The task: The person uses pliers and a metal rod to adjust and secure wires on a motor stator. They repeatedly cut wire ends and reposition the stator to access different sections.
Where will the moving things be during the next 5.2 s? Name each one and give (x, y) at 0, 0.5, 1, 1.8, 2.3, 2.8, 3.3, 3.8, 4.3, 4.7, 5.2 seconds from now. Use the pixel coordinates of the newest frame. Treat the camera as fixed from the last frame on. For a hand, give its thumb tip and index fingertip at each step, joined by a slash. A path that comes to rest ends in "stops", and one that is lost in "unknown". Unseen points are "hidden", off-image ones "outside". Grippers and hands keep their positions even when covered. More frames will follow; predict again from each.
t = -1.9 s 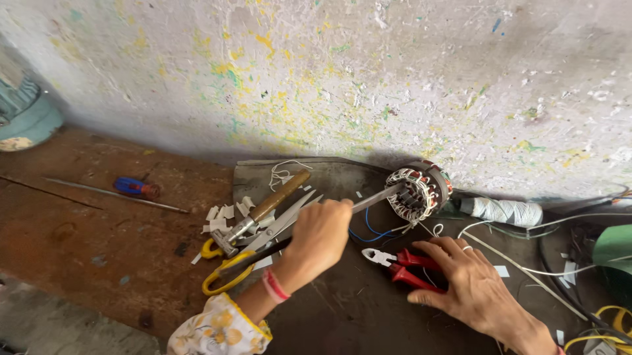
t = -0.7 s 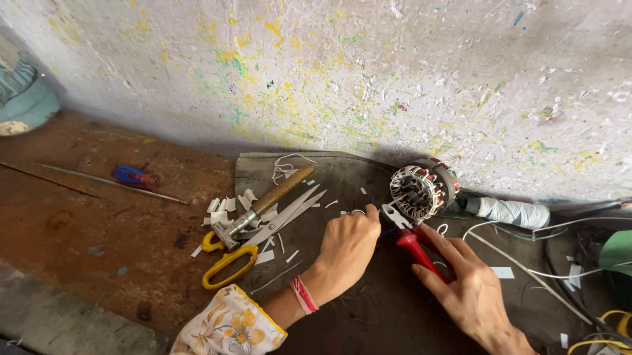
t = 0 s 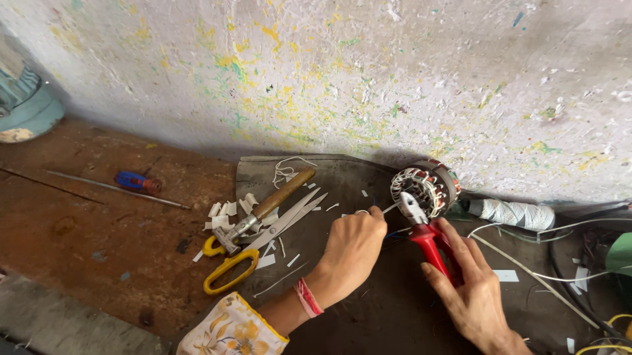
red-handled pliers: (429, 240) (436, 240) (420, 244) (410, 257) (430, 243) (421, 237) (432, 232) (436, 234) (407, 263) (412, 267) (412, 267)
long flat metal rod: (336, 243) (335, 241) (333, 236) (335, 241) (334, 243) (333, 243) (335, 245) (337, 244) (328, 235) (326, 236) (321, 235)
left hand: (366, 227)/(369, 219) (365, 229)/(369, 225) (358, 232)/(366, 212) (358, 239)/(366, 217) (363, 232)/(369, 221) (363, 233)/(367, 229) (366, 228)/(369, 226) (366, 229)/(371, 221) (348, 229)/(357, 208) stops
right hand: (427, 267)/(445, 219) (431, 261)/(454, 214) (421, 271)/(435, 223) (413, 286)/(421, 232) (435, 270)/(451, 226) (423, 261)/(433, 218) (432, 258)/(450, 213) (433, 259)/(455, 215) (409, 285)/(425, 245) (426, 221)/(476, 167) (419, 213)/(465, 170)

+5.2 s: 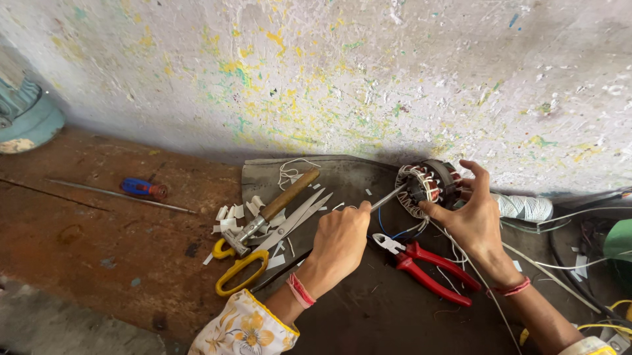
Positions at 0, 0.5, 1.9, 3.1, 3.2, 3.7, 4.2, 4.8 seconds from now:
red-handled pliers: (420, 263) (420, 263) (407, 232) (416, 221) (404, 232) (401, 233) (407, 234) (396, 250)
long flat metal rod: (330, 236) (333, 236) (327, 223) (325, 219) (327, 220) (327, 221) (324, 231) (332, 217)
left hand: (355, 227)/(362, 210) (360, 228)/(367, 216) (357, 218)/(363, 215) (355, 214)/(359, 213) (354, 214)/(359, 212) (356, 216)/(359, 215) (357, 224)/(359, 220) (356, 211)/(359, 207)
right hand: (425, 208)/(467, 165) (429, 210)/(466, 161) (409, 258)/(421, 214) (418, 247)/(430, 205) (405, 256)/(416, 219) (404, 258)/(411, 219) (405, 257)/(417, 215) (396, 277)/(404, 233)

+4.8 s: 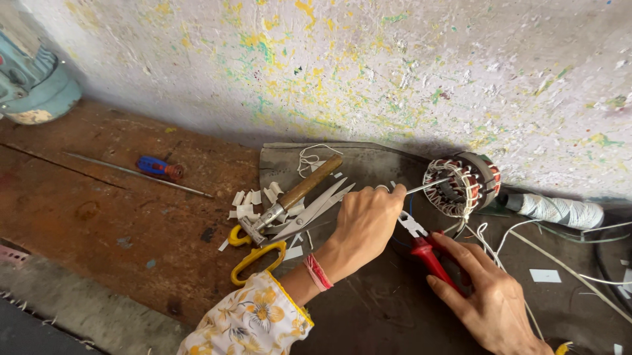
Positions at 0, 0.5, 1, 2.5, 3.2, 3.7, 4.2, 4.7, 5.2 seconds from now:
red-handled pliers: (430, 251) (438, 247) (449, 236) (446, 231) (440, 243) (441, 241) (440, 240) (444, 239) (429, 252)
long flat metal rod: (359, 210) (355, 222) (356, 228) (351, 221) (345, 223) (349, 229) (349, 232) (351, 233) (329, 220)
left hand: (387, 206)/(390, 201) (384, 217)/(388, 213) (388, 220)/(392, 217) (392, 209)/(389, 213) (378, 213)/(379, 214) (382, 223)/(386, 221) (381, 224)/(386, 220) (384, 224)/(387, 223) (364, 212)/(364, 213)
right hand: (428, 281)/(439, 233) (441, 277)/(449, 226) (447, 266)/(462, 219) (442, 256)/(459, 214) (441, 271)/(453, 225) (444, 272)/(456, 226) (440, 270)/(456, 225) (444, 268)/(458, 220) (438, 286)/(449, 230)

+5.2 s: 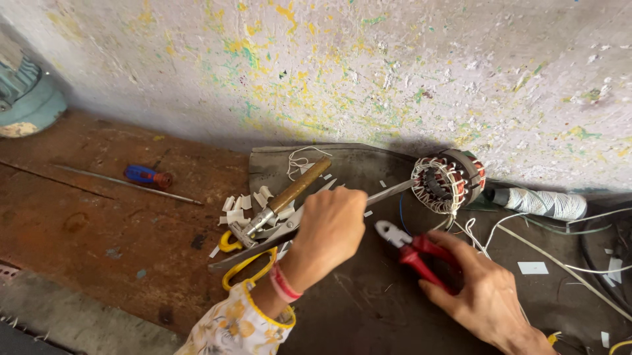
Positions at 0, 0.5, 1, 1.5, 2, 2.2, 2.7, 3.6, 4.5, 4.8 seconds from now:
red-handled pliers: (417, 252) (412, 262) (419, 270) (419, 270) (419, 270) (419, 270) (419, 270) (421, 235) (420, 240) (413, 231)
long flat metal rod: (316, 224) (306, 224) (320, 222) (328, 223) (324, 225) (327, 224) (333, 212) (335, 206) stops
left hand: (351, 215)/(351, 216) (344, 213)/(340, 217) (360, 208)/(351, 212) (367, 211)/(361, 214) (358, 213)/(358, 215) (357, 215)/(358, 218) (359, 205)/(361, 204) (361, 201)/(363, 198) stops
right hand: (426, 285)/(435, 230) (419, 290)/(420, 234) (453, 220)/(519, 166) (445, 204)/(501, 148) (448, 200)/(492, 147) (453, 201)/(487, 150) (499, 207)/(518, 194) (422, 265)/(431, 216) (433, 267)/(407, 242) (423, 269)/(423, 213)

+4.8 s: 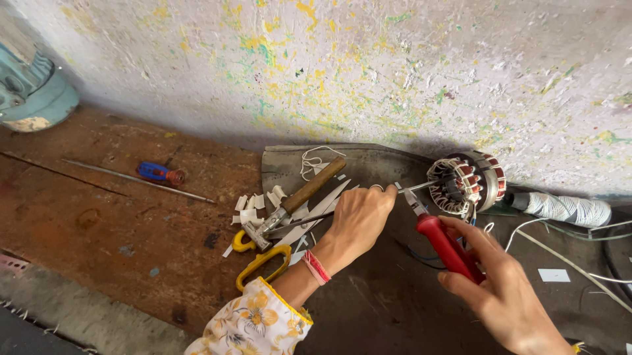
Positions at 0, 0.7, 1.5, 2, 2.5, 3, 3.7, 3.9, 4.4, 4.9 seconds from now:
red-handled pliers: (438, 235) (524, 207) (443, 224) (449, 255) (449, 227) (448, 234) (460, 297) stops
long flat metal rod: (355, 207) (354, 208) (354, 213) (355, 209) (357, 211) (356, 216) (333, 222) (344, 231) (374, 237) (374, 237)
left hand: (379, 201)/(382, 199) (381, 200)/(384, 196) (379, 206)/(384, 201) (380, 207)/(386, 199) (382, 209)/(387, 202) (384, 206)/(386, 205) (347, 200)/(350, 199) (360, 210)/(370, 186) (454, 210)/(446, 170) (478, 175)/(474, 180)
right hand: (448, 274)/(449, 216) (505, 239)/(534, 202) (440, 261)/(447, 218) (466, 297)/(459, 255) (445, 259)/(453, 223) (449, 273)/(456, 231) (509, 272)/(509, 246) (539, 202)/(559, 168) (519, 207)/(521, 178) (511, 221)/(513, 186)

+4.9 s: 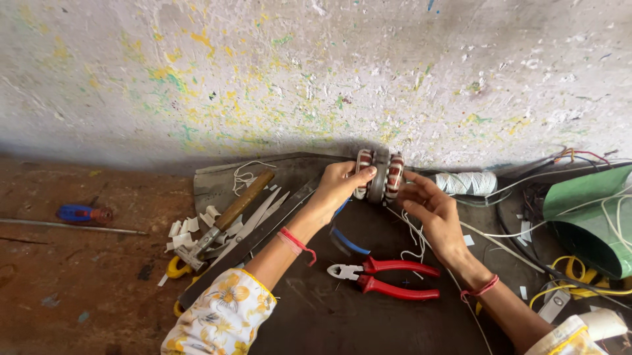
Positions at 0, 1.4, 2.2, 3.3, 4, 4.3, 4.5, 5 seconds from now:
motor stator with copper windings: (379, 177) (359, 189) (367, 180) (365, 181) stops
left hand: (373, 170)/(374, 175) (358, 161)/(355, 175) (370, 223)/(340, 196) (352, 205)/(346, 152) (345, 205)/(345, 152) (338, 206)/(346, 156) (336, 205)/(347, 154) (332, 205)/(344, 151)
right hand: (406, 205)/(404, 175) (354, 229)/(358, 211) (373, 219)/(368, 202) (377, 224)/(373, 195) (370, 225)/(368, 185) (368, 224)/(363, 203) (368, 241)/(370, 233) (372, 209)/(383, 164)

